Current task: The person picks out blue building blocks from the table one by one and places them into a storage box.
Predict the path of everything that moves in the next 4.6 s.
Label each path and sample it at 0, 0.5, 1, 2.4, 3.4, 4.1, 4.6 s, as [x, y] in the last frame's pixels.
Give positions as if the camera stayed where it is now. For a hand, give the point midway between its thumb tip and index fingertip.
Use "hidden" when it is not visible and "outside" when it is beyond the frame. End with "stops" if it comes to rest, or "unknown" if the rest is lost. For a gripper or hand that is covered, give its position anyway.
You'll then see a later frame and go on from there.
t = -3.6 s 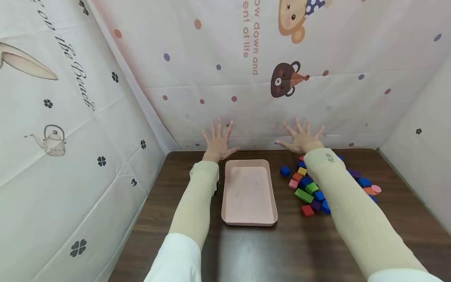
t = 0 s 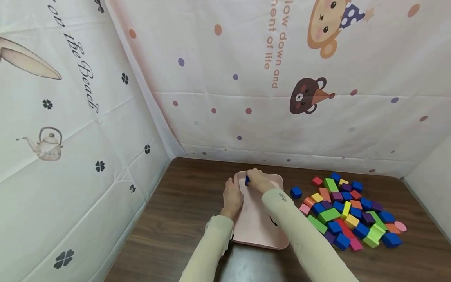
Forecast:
blue cube block: [296, 193] [296, 193] [296, 193] [294, 174] hidden [252, 182] [257, 182]
right hand: [249, 182] [257, 174] [302, 181] [296, 176] [256, 179] [256, 181] [261, 177]

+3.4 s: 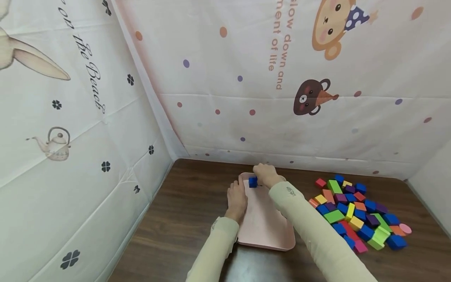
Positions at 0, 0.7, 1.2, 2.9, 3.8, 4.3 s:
blue cube block: [339, 179] [339, 179] [339, 179] hidden [288, 157] [270, 175]

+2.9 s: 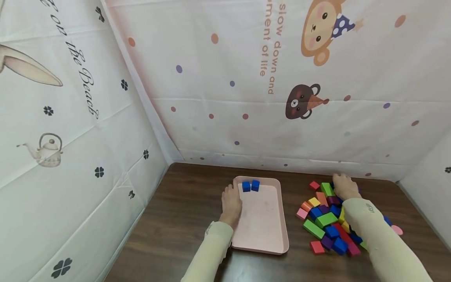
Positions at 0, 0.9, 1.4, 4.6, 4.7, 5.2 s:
blue cube block: hidden [281, 160] [264, 178] [262, 186] stops
blue cube block: [353, 190] [353, 190] [353, 190] hidden [348, 168] [290, 158]

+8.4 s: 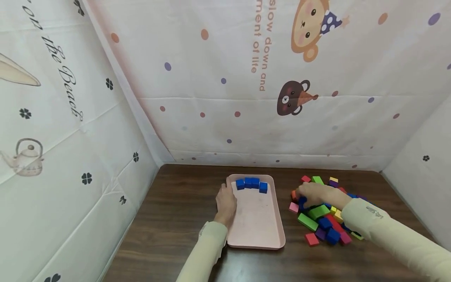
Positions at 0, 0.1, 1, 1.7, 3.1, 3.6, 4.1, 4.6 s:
blue cube block: [302, 202] [297, 200] [249, 183] [245, 192] [246, 189] stops
blue cube block: [327, 203] [327, 203] [327, 203] [327, 203] [327, 203] [327, 203] [327, 197] [299, 179]

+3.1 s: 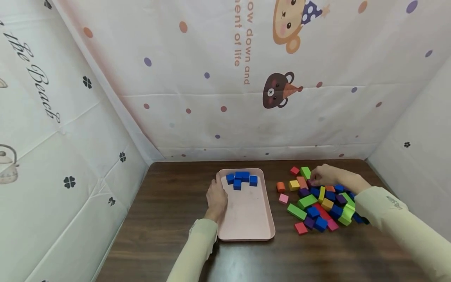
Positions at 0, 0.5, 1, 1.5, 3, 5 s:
blue cube block: [315, 192] [315, 192] [314, 189] [288, 172] [243, 185] [244, 187]
right hand: [314, 183] [318, 195] [315, 192] [288, 174] [244, 186] [324, 180]

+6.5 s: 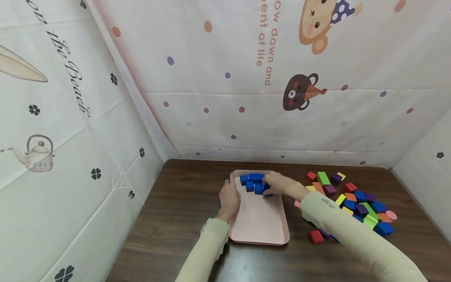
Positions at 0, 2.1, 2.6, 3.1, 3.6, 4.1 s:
blue cube block: [360, 196] [360, 196] [335, 188] [312, 180] [291, 174] [251, 190]

